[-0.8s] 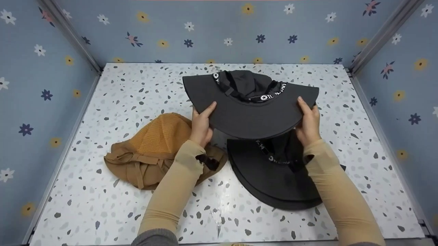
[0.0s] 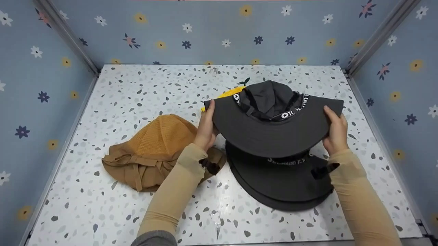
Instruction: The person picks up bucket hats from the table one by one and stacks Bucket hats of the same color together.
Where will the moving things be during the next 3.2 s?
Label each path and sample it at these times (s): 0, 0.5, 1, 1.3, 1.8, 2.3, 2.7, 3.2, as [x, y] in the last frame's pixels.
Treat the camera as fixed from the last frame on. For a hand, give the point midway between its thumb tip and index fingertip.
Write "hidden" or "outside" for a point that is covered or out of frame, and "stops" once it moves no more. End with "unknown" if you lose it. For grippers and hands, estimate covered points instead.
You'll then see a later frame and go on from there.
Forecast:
black wide-brim hat with lettered band: [272, 120] [283, 138] [288, 157] [286, 161] [284, 159] [282, 156] stops
stack of black wide-brim hats: [279, 174] [279, 174] [279, 174] [279, 174] [282, 201] stops
left hand: [216, 100] [229, 115] [241, 134] [241, 139] [239, 139] stops
right hand: [320, 101] [331, 118] [336, 141] [330, 151] unknown

